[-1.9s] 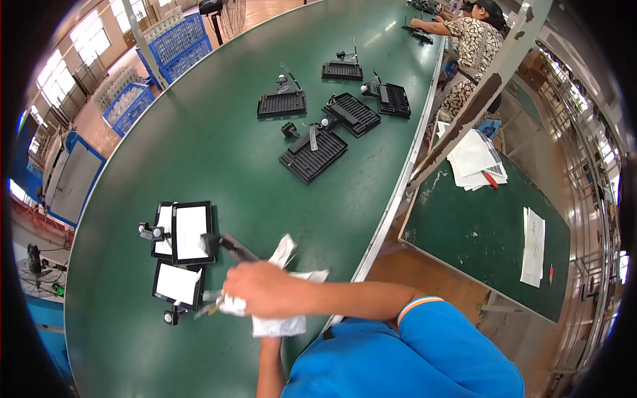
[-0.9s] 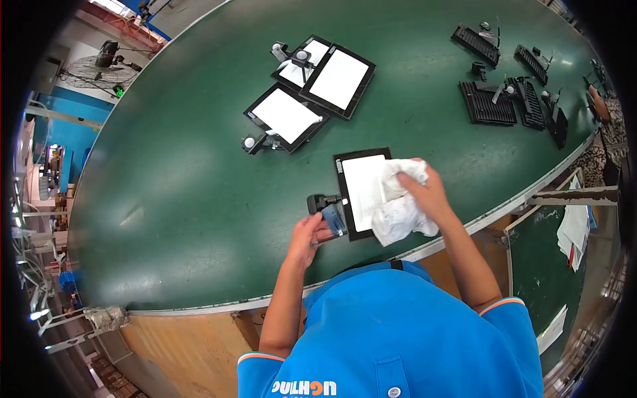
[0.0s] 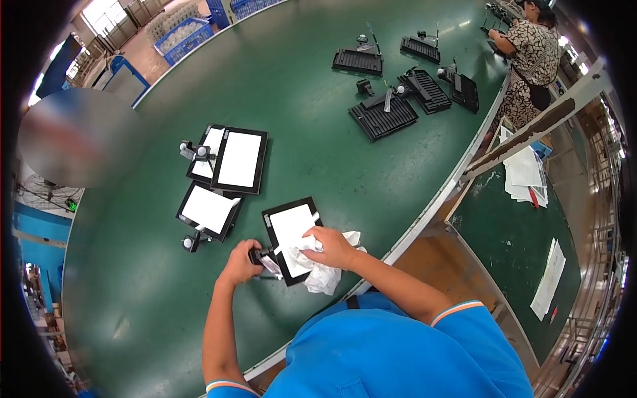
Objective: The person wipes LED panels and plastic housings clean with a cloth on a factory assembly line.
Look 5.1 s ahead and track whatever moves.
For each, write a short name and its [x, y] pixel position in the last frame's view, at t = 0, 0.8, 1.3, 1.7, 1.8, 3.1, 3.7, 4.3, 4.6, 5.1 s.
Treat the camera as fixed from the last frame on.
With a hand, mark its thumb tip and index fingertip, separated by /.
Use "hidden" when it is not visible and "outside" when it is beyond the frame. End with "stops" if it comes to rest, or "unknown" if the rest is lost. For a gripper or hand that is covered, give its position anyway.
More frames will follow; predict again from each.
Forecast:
white cloth: [320, 264] [322, 281] [301, 248] [288, 242] [286, 226] [303, 275] [323, 256] [308, 211] [319, 279] [318, 234]
black LED floodlight with sensor: [296, 237] [292, 248] [296, 252] [301, 257] [303, 257] [298, 246] [299, 252] stops
left hand: [259, 266]/[257, 249] [260, 253]/[257, 261] [255, 263]/[262, 263] [274, 273]/[269, 269] stops
right hand: [304, 251]/[306, 237] [303, 264]/[303, 251] [303, 242]/[302, 215] [283, 247]/[277, 241] [275, 226]/[272, 221] [293, 276]/[291, 271] [303, 250]/[303, 245] [297, 206]/[292, 201] [307, 301]/[303, 300] [298, 252]/[292, 248]

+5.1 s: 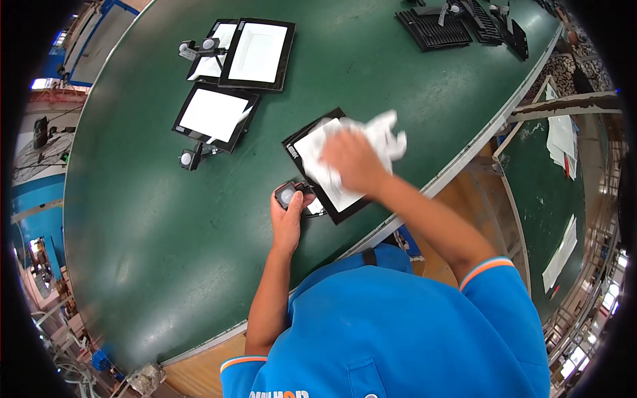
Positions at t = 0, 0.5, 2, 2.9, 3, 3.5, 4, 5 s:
white cloth: [360, 144] [413, 148] [386, 138] [382, 133] [382, 133] [377, 126] [390, 119] [403, 216]
right hand: [332, 166]/[327, 159] [397, 132]/[407, 119] [358, 121]/[365, 107] [354, 120]/[357, 110] [354, 119]/[356, 110] [349, 116]/[353, 105] [374, 93]/[381, 87] [402, 222]/[394, 207]

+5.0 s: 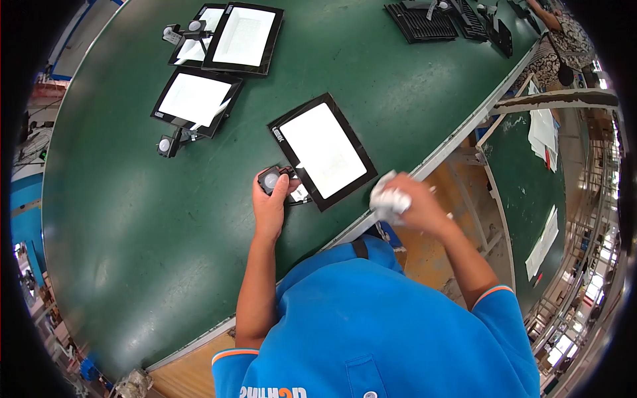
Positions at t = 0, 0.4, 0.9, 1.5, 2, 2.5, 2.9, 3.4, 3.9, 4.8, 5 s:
white cloth: [391, 201] [353, 190] [414, 147] [458, 89] [441, 26] [453, 48] [438, 206] [493, 192] [431, 134] [414, 106] [367, 163]
black LED floodlight with sensor: [322, 151] [318, 144] [294, 119] [232, 99] [229, 118] [247, 109] stops
black LED floodlight with sensor: [422, 22] [422, 22] [422, 22] [422, 22] [412, 23] [414, 37] [396, 135] [372, 162] [350, 168] [366, 158] [361, 148]
left hand: [283, 175]/[277, 170] [282, 175]/[276, 171] [287, 107]/[266, 91] [197, 81]/[188, 67] [181, 91]/[170, 83] [315, 51]/[297, 47] [326, 90]/[333, 97] [339, 161]/[328, 127] [302, 161]/[297, 158] [325, 167]/[321, 160] [324, 171]/[322, 163]
right hand: [391, 207]/[382, 192] [337, 202]/[329, 198] [412, 144]/[407, 125] [454, 70]/[452, 61] [432, 2]/outside [445, 37]/[441, 22] [429, 226]/[422, 212] [499, 194]/[478, 154] [427, 114]/[421, 103] [417, 94]/[418, 69] [355, 179]/[347, 164]

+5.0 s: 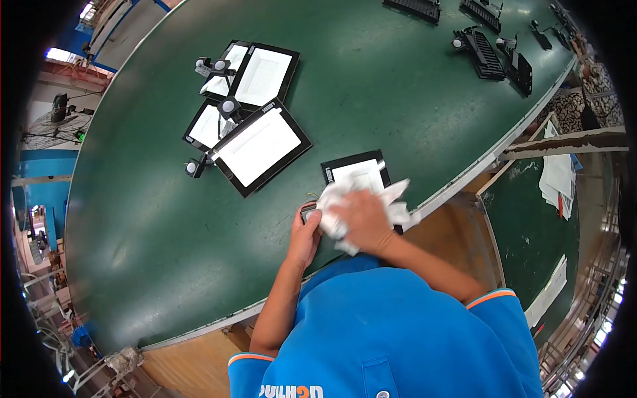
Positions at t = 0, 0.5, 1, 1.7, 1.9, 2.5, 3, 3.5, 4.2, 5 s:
white cloth: [353, 207] [340, 178] [369, 147] [386, 190] [376, 216] [375, 221] [379, 158] [374, 147] [398, 171] [460, 79]
black LED floodlight with sensor: [360, 189] [360, 204] [358, 203] [355, 199] [355, 206] [353, 195] [358, 199] [352, 200] [192, 212] hidden
left hand: [315, 210]/[317, 202] [314, 211]/[316, 204] [315, 213]/[316, 204] [315, 217]/[317, 207] [314, 216]/[315, 207] [319, 220]/[314, 210] [318, 220]/[313, 209] [315, 216]/[306, 204] [158, 215]/[158, 194] [217, 112]/[213, 89]
right hand: [341, 220]/[334, 206] [331, 174]/[327, 169] [351, 139]/[353, 135] [375, 187]/[376, 181] [373, 218]/[370, 206] [363, 223]/[359, 213] [366, 157]/[364, 151] [363, 141]/[362, 127] [393, 158]/[399, 137] [450, 64]/[453, 54]

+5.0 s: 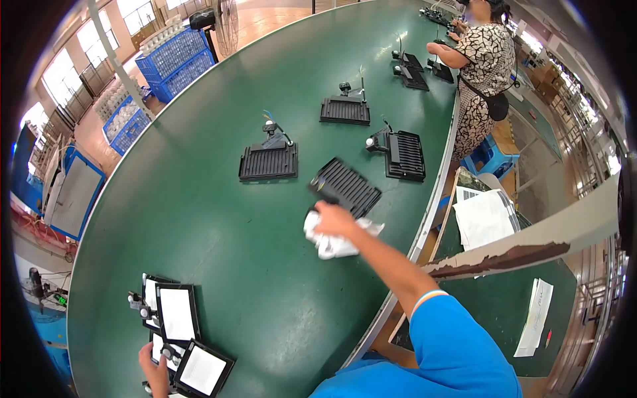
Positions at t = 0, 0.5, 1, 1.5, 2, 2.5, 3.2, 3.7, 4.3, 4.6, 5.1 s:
white cloth: [333, 237] [369, 169] [369, 182] [365, 146] [341, 197] [329, 290] [376, 377] [378, 360] outside outside outside
black LED floodlight with sensor: [345, 188] [258, 305] stops
black LED floodlight with sensor: [405, 155] [406, 154] [385, 159] [315, 220] [315, 220] [284, 265] stops
black LED floodlight with sensor: [269, 162] [269, 162] [269, 162] [251, 197] [247, 202] [244, 216] stops
black LED floodlight with sensor: [344, 110] [344, 110] [344, 110] [343, 110] [345, 155] [331, 239] [322, 239] [331, 353] outside outside outside
left hand: [162, 360]/[151, 345] [230, 226]/[221, 207] [273, 176]/[263, 161] [253, 226]/[247, 205] [250, 236]/[243, 215] [238, 266]/[239, 252] [367, 245]/[356, 244] [244, 352]/[271, 368] outside outside outside
right hand: [317, 230]/[318, 210] [368, 151]/[371, 143] [361, 171]/[362, 165] [362, 128]/[360, 116] [338, 182]/[342, 177] [322, 287]/[325, 279] [378, 380]/[365, 367] [380, 352]/[364, 344] outside outside outside

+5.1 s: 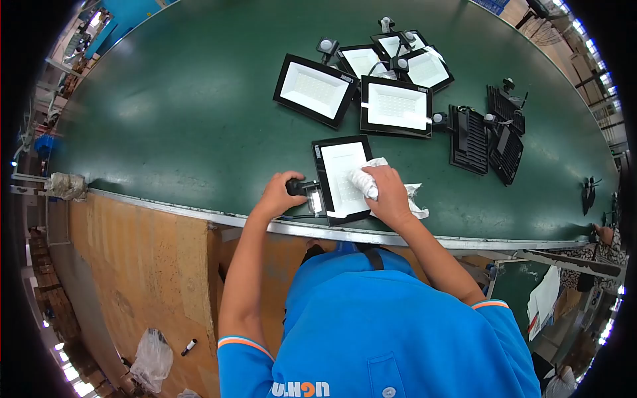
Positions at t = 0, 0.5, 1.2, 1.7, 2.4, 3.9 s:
white cloth: [378, 187] [380, 185] [369, 191] [371, 190] [323, 160] [338, 150]
left hand: [304, 196]/[298, 175] [281, 174]/[301, 183] [289, 177]/[297, 171] [306, 181]/[301, 179] [311, 193]/[309, 184] [311, 195]/[310, 184]
right hand: [372, 195]/[368, 170] [372, 195]/[369, 172] [363, 202]/[354, 180] [365, 195]/[359, 172] [314, 157]/[309, 149] [329, 149]/[323, 141]

